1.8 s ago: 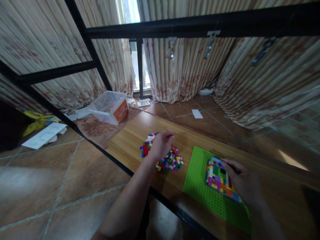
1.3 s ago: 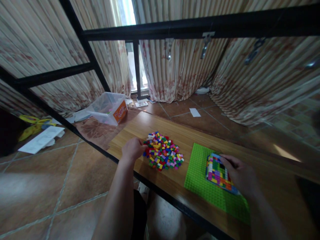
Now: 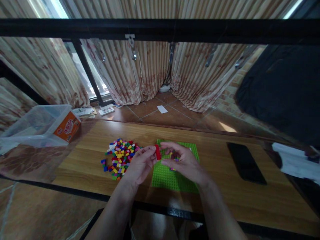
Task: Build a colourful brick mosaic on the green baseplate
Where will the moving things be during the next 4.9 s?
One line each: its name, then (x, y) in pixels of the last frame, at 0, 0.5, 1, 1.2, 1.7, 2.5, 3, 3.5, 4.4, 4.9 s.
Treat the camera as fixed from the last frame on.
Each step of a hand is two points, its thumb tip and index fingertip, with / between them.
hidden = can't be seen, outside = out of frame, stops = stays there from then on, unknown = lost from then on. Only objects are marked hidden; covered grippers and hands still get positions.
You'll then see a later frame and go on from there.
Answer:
long red brick: (158, 153) (194, 137) (191, 145) (188, 147) (186, 148) stops
left hand: (158, 149)/(157, 151) (164, 150)/(163, 151) (170, 155)/(168, 158) (169, 153)/(170, 153) (174, 151)/(176, 142) (182, 146)/(184, 146) (182, 146)/(184, 146) (181, 146)/(184, 146) (113, 131)/(118, 132) (86, 137)/(90, 137)
right hand: (163, 160)/(161, 145) (188, 145)/(191, 131) (194, 147)/(192, 147) (193, 147)/(189, 147) (189, 150)/(185, 149) (191, 146)/(187, 146) (189, 146)/(187, 147) (189, 146)/(188, 146) (154, 156)/(150, 157) (122, 182)/(119, 178)

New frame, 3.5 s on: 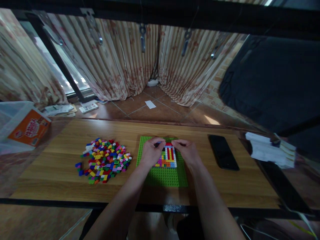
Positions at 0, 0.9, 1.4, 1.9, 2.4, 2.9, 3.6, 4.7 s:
white brick: hidden hidden hidden hidden (87, 150) (133, 142) (170, 141) hidden
left hand: (164, 142)/(167, 141) (82, 132)/(89, 132) (48, 141)/(53, 140) (71, 146)/(70, 145) (88, 152)/(87, 155) (134, 147)/(137, 146) (147, 152)/(149, 149) (149, 154)/(152, 152)
right hand: (171, 142)/(170, 142) (132, 155)/(129, 157) (99, 186)/(95, 182) (112, 172)/(103, 174) (117, 164)/(109, 165) (133, 145)/(130, 143) (172, 140)/(168, 140) (166, 140)/(168, 136)

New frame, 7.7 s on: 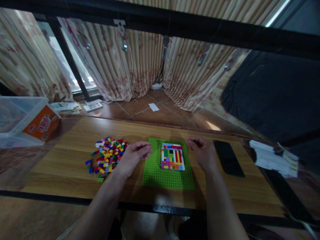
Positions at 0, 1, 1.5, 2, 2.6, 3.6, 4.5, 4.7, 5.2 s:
blue brick: hidden hidden hidden hidden hidden hidden hidden (138, 145) (155, 151)
left hand: (153, 147)/(151, 146) (154, 149)/(152, 149) (156, 151)/(153, 151) (163, 159)/(164, 158) (166, 164)/(167, 160) (158, 160)/(160, 158) (123, 148)/(125, 147) (137, 149)/(139, 148) (157, 153)/(158, 152)
right hand: (187, 140)/(187, 141) (181, 145)/(179, 146) (181, 144)/(179, 145) (179, 145)/(178, 146) (178, 144)/(176, 147) (177, 145)/(177, 147) (180, 140)/(178, 146) (179, 138)/(176, 141) (158, 150)/(154, 151)

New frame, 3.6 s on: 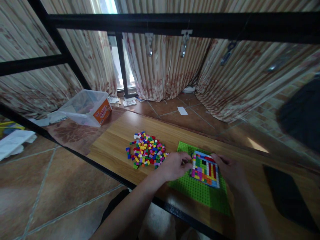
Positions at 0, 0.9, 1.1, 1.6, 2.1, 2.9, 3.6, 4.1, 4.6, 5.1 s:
blue brick: hidden hidden (171, 145) (188, 155) (215, 153) hidden hidden hidden hidden hidden
left hand: (189, 165)/(192, 164) (157, 144)/(159, 143) (171, 148)/(172, 148) (190, 157)/(192, 157) (193, 161)/(195, 152) (194, 163)/(204, 158) (195, 162)/(205, 155) (196, 162)/(203, 156) (196, 163)/(203, 155) (198, 165)/(203, 156)
right hand: (212, 155)/(210, 157) (218, 152)/(213, 156) (219, 148)/(213, 151) (193, 155)/(188, 154) (219, 154)/(216, 154) (205, 160)/(202, 162) (206, 158)/(202, 162) (215, 153)/(213, 152) (204, 152)/(204, 152) (203, 152)/(203, 152)

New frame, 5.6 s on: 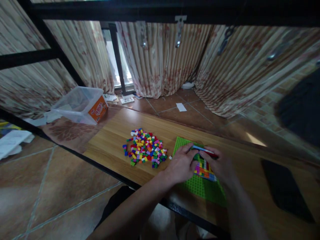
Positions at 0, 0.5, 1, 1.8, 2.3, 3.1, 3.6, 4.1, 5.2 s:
tiny white brick: (170, 157) (170, 157) (170, 157) (170, 157) (170, 157) hidden hidden hidden (178, 149)
bunch of small blue and white bricks: hidden hidden hidden hidden (137, 131) (178, 144) (178, 145) (164, 138) (176, 143)
left hand: (196, 163)/(199, 152) (191, 160)/(196, 151) (166, 139)/(169, 132) (132, 135)/(134, 134) (133, 133)/(134, 134) (181, 148)/(180, 145) (183, 149)/(177, 153) (168, 143)/(164, 145) (180, 148)/(177, 148)
right hand: (201, 151)/(203, 149) (201, 152)/(202, 149) (201, 152)/(203, 150) (207, 150)/(207, 149) (210, 150)/(209, 149) (182, 147)/(180, 147) (183, 147)/(181, 150) (168, 160)/(164, 160) (179, 149)/(175, 150)

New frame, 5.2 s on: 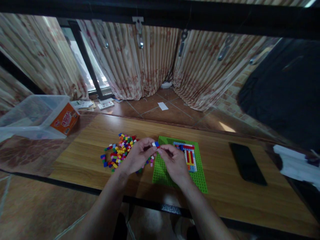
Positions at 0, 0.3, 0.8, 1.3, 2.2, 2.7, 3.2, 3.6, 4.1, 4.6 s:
tiny white brick: (158, 150) (160, 151) (192, 144) (184, 146) hidden hidden hidden hidden hidden hidden
bunch of small blue and white bricks: (155, 144) (158, 146) (159, 144) (158, 144) (160, 146) stops
left hand: (159, 149)/(158, 149) (163, 150)/(160, 154) (163, 148)/(160, 151) (162, 148)/(160, 150) (164, 150)/(162, 153) (166, 149)/(165, 152) (165, 146)/(164, 150) stops
right hand: (159, 149)/(156, 151) (161, 151)/(159, 154) (194, 145)/(191, 146) (186, 147)/(185, 148) (182, 148)/(183, 144) (181, 142)/(178, 141) (166, 148)/(162, 149) (176, 143)/(171, 145) (191, 147)/(189, 148) (187, 147)/(186, 148)

